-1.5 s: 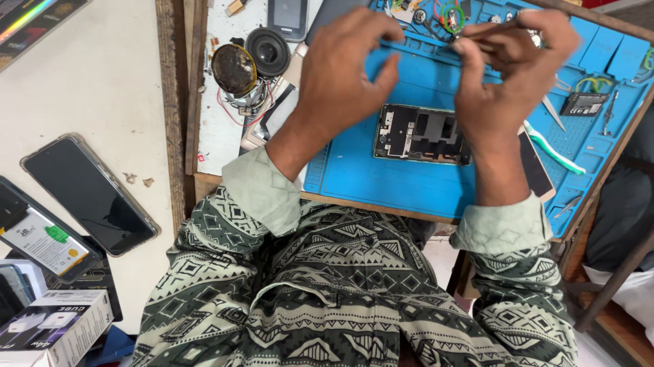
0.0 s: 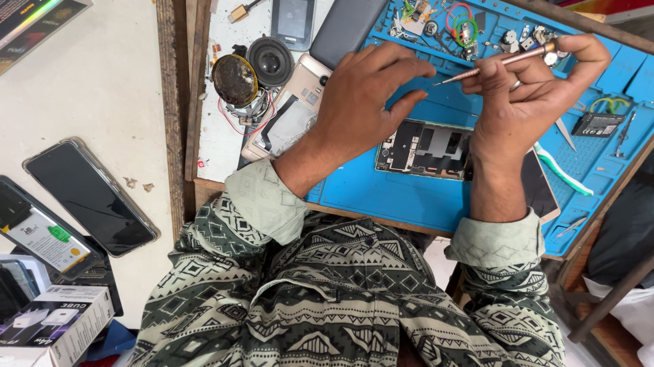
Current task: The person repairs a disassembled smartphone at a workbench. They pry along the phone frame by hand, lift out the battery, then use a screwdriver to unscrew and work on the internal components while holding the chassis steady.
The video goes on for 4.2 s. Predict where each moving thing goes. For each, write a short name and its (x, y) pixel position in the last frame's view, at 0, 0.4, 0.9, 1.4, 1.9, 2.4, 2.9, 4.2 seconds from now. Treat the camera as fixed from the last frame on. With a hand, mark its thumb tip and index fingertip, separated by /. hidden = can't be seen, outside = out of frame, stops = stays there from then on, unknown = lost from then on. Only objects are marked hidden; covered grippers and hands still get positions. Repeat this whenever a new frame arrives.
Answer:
copper precision screwdriver: (498, 64) (497, 68) (482, 92) (488, 93) (485, 109) (500, 179) (483, 167) (471, 168)
left hand: (423, 96)/(429, 71) (433, 99)/(431, 82) (430, 99)/(427, 89) (432, 104)/(431, 94) (429, 134)/(435, 105) (411, 119)/(423, 105) (381, 134)/(413, 115) (365, 121)/(407, 111)
right hand: (488, 68)/(550, 54) (487, 68)/(550, 59) (457, 97)/(528, 91) (462, 97)/(536, 94) (468, 112)/(532, 112) (485, 171)/(508, 173) (474, 168)/(524, 177) (459, 168)/(506, 175)

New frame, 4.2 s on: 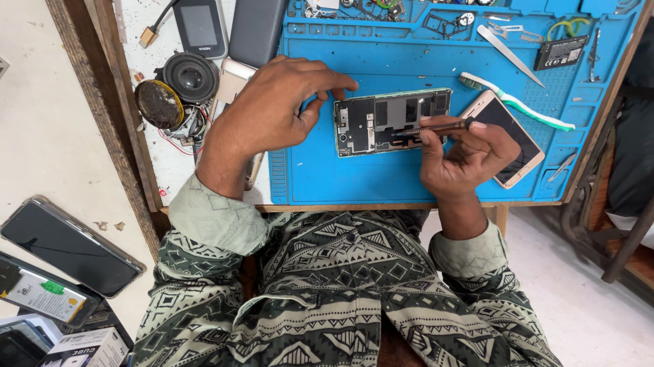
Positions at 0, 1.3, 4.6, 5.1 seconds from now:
copper precision screwdriver: (434, 128) (434, 112) (415, 145) (408, 150)
left hand: (313, 107)/(351, 86) (326, 110)/(347, 79) unknown
right hand: (423, 132)/(470, 127) (418, 117)/(472, 108) (410, 149)/(455, 143) (386, 169)/(430, 152)

